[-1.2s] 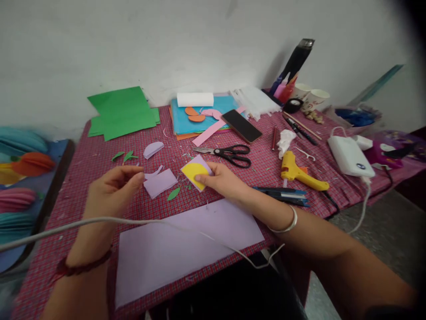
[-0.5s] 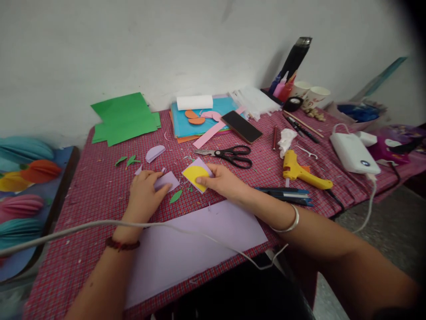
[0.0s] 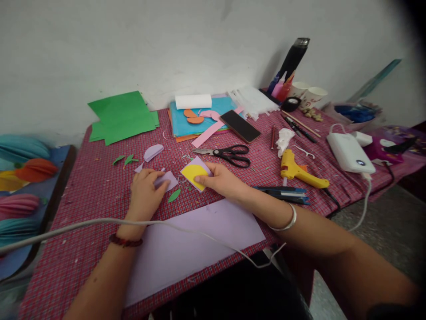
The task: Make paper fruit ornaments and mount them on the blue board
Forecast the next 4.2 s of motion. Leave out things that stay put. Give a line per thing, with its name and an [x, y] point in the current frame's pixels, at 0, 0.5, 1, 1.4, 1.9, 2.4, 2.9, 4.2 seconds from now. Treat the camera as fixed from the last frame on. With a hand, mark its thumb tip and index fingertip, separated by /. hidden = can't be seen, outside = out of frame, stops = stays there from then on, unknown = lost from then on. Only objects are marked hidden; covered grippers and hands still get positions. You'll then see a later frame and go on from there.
purple paper stack with yellow semicircle template: [196, 173] [195, 173] [192, 180] [194, 179] [186, 189] [183, 192] [184, 195] [185, 191]
small folded purple paper rectangle: [166, 181] [168, 181] [177, 187] [180, 185] [181, 184] [179, 187] [181, 197] [179, 183]
left hand: [167, 180]/[165, 175] [167, 178]/[169, 178] [182, 185]/[175, 174] [178, 184]/[176, 195] [186, 194]/[182, 197] [179, 197]/[177, 189] [186, 201]/[173, 182] [172, 190]/[169, 192]
right hand: [192, 181]/[193, 176] [192, 180]/[193, 176] [189, 188]/[186, 181] [192, 186]/[190, 181] [193, 193]/[190, 194] [198, 190]/[195, 188] [195, 195]/[190, 194] [195, 189]/[200, 188]

